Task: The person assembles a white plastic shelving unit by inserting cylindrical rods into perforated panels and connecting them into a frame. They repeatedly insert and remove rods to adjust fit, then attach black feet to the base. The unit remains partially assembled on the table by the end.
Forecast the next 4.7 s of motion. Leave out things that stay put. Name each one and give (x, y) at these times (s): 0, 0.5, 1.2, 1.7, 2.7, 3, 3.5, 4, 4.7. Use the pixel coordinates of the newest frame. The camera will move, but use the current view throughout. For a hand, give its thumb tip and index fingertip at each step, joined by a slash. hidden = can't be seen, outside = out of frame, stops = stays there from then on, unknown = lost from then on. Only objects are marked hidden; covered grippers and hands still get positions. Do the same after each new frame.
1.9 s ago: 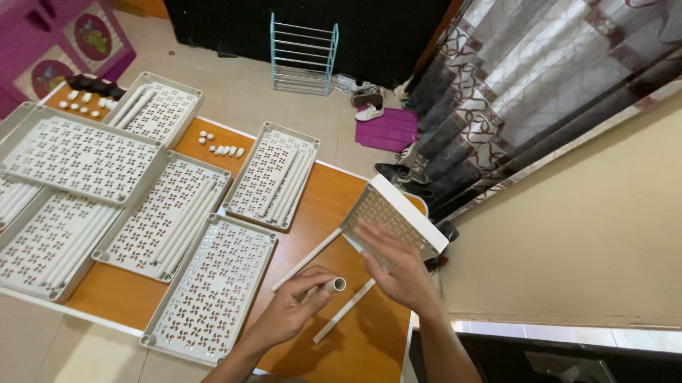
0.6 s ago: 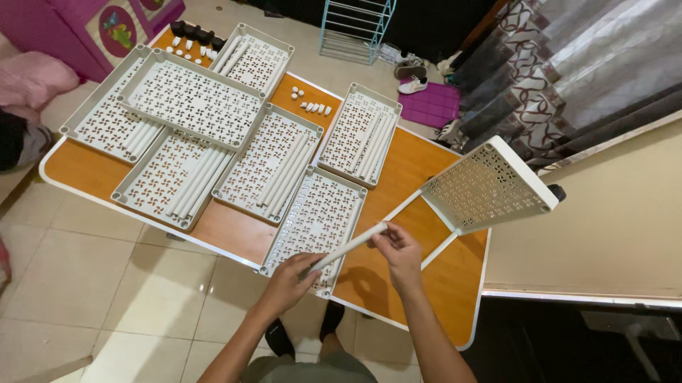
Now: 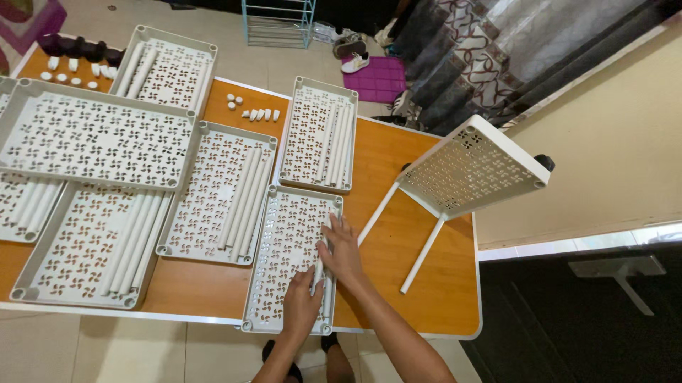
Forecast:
white plastic rod: (319, 270) (331, 250) (372, 224) stops
white perforated tray with two rods and black casters: (469, 172) (469, 172) (469, 172) (450, 177) (460, 168) (454, 170) (447, 167) (469, 176) (475, 175)
left hand: (319, 281)/(312, 265) (325, 282)/(315, 268) (448, 238)/(445, 220) (476, 225)/(470, 206) (487, 215)/(486, 208) (477, 212)/(484, 190) (460, 195)/(477, 176) (453, 186)/(470, 176) (471, 217)/(495, 205)
right hand: (320, 244)/(323, 228) (333, 247)/(332, 230) (452, 230)/(466, 213) (462, 229)/(470, 210) (479, 217)/(501, 197) (479, 212)/(494, 189) (477, 197)/(484, 174) (486, 203)/(491, 182) (510, 227)/(518, 204)

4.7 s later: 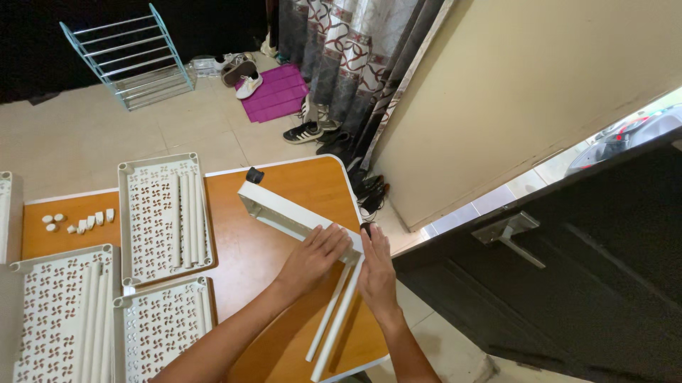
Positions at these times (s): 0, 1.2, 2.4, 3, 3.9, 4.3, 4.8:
white perforated tray with two rods and black casters: (303, 221) (307, 230) (294, 239) (288, 254) (281, 239) (282, 244) (306, 235)
left hand: (328, 259)/(346, 237) (336, 288)/(355, 248) (262, 252)/(272, 215) (248, 266)/(259, 229) (262, 271)/(256, 238) (286, 262)/(276, 229) (309, 262)/(299, 222)
right hand: (369, 256)/(365, 231) (355, 260)/(360, 243) (302, 246)/(288, 219) (303, 274)/(283, 243) (288, 251)/(286, 219) (290, 276)/(290, 230) (309, 304)/(314, 243)

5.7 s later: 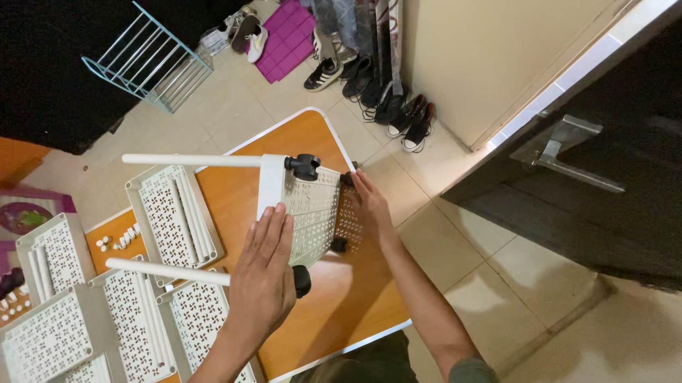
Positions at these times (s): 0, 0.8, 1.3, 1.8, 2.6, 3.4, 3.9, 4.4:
white perforated tray with two rods and black casters: (302, 215) (304, 203) (288, 198) (280, 193) (306, 181) (308, 184) (303, 189) (274, 207)
left hand: (279, 263)/(287, 217) (296, 240)/(302, 196) (281, 223)/(280, 191) (264, 216)/(262, 180) (296, 245)/(282, 206) (304, 249)/(297, 208) (306, 255)/(297, 216) (295, 260)/(276, 213)
right hand: (350, 195)/(355, 174) (350, 179)/(352, 170) (344, 204)/(340, 186) (283, 243)/(267, 216) (346, 238)/(344, 219) (344, 247)/(341, 236) (349, 254)/(344, 235) (343, 249)/(334, 226)

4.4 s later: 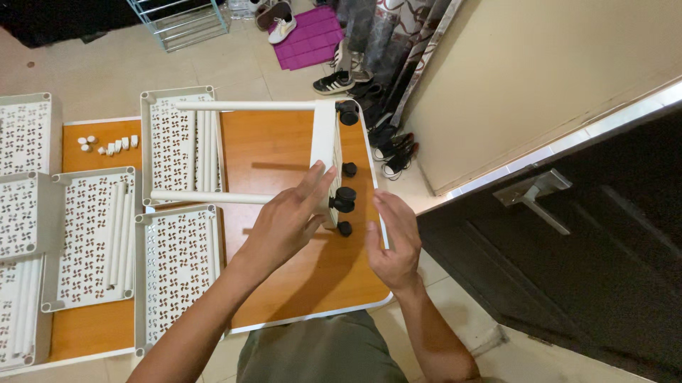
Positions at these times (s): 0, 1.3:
white perforated tray with two rods and black casters: (326, 166) (231, 174)
left hand: (322, 223)/(332, 171) (212, 236)/(223, 211)
right hand: (374, 224)/(378, 200) (248, 231)/(233, 190)

